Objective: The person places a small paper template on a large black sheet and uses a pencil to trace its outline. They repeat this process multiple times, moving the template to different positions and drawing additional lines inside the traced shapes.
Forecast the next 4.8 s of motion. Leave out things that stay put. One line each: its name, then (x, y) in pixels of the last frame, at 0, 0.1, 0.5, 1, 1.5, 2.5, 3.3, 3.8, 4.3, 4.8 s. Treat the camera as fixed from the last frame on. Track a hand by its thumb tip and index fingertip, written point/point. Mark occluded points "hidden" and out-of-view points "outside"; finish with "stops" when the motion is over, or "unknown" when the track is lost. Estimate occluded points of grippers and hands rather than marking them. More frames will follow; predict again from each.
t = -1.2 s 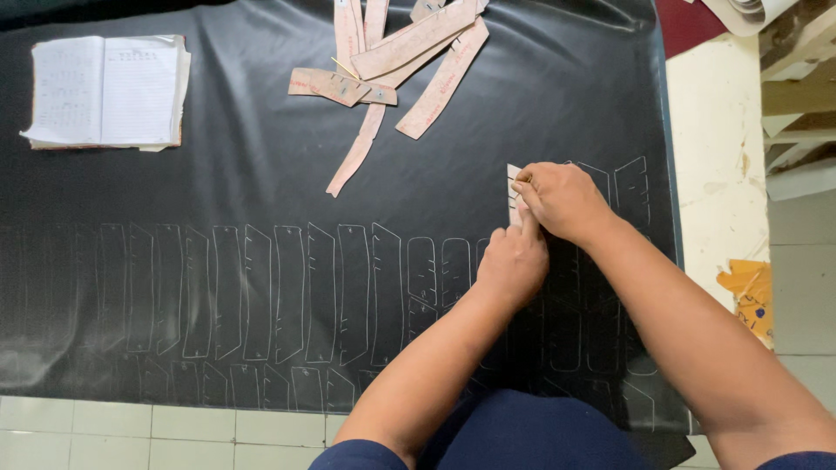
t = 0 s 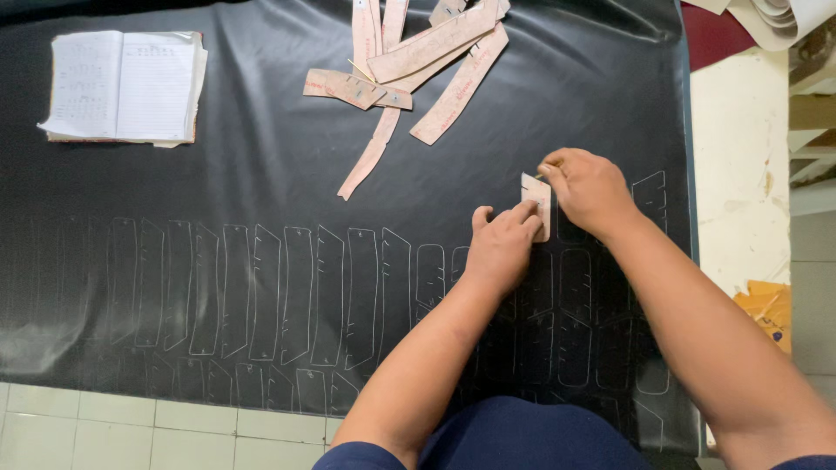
small paper template: (537, 208) (537, 208) (534, 208) (534, 206) (532, 206) (534, 210) (563, 210) (575, 207) (541, 198) (534, 198)
thin yellow pencil: (543, 176) (561, 175) (563, 214) (557, 246) (547, 248) (566, 208) (606, 226) (622, 226) (570, 226) (563, 226)
left hand: (522, 235)/(537, 223) (521, 234)/(536, 224) (517, 231)/(526, 234) (513, 228)/(526, 228) (515, 228)/(526, 227) (524, 244)/(526, 231) (549, 238)/(554, 214) (559, 234)/(565, 213) (523, 228)/(528, 194) (517, 227)/(523, 195)
right hand: (545, 166)/(546, 167) (556, 170)/(558, 170) (559, 216)/(562, 210) (548, 249)/(547, 240) (541, 252)/(540, 244) (557, 209)/(554, 204) (587, 225)/(585, 217) (599, 221)/(599, 212) (556, 229)/(557, 204) (550, 231)/(547, 204)

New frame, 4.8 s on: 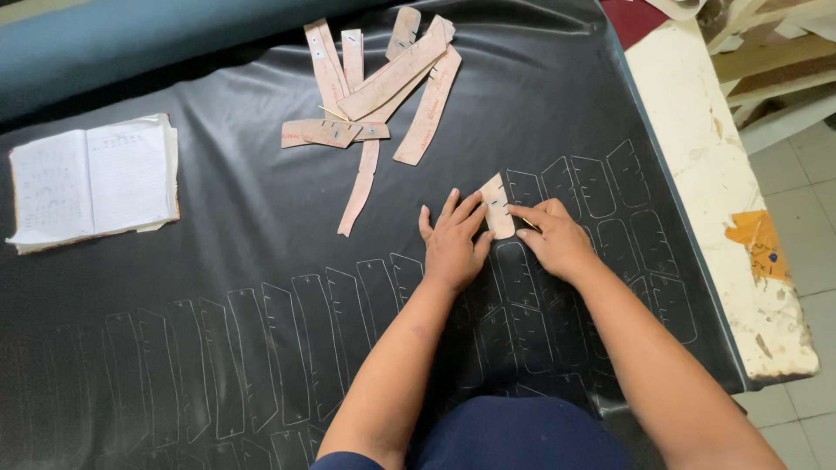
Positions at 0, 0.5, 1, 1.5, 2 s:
thin yellow pencil: (530, 225) (528, 227) (526, 228) (514, 179) (495, 223)
left hand: (490, 236)/(487, 206) (489, 237)/(483, 208) (489, 237)/(487, 209) (514, 246)/(494, 219) (528, 260)/(512, 243)
right hand: (520, 233)/(511, 209) (517, 236)/(509, 211) (517, 239)/(508, 212) (521, 187)/(520, 185) (488, 213)/(492, 215)

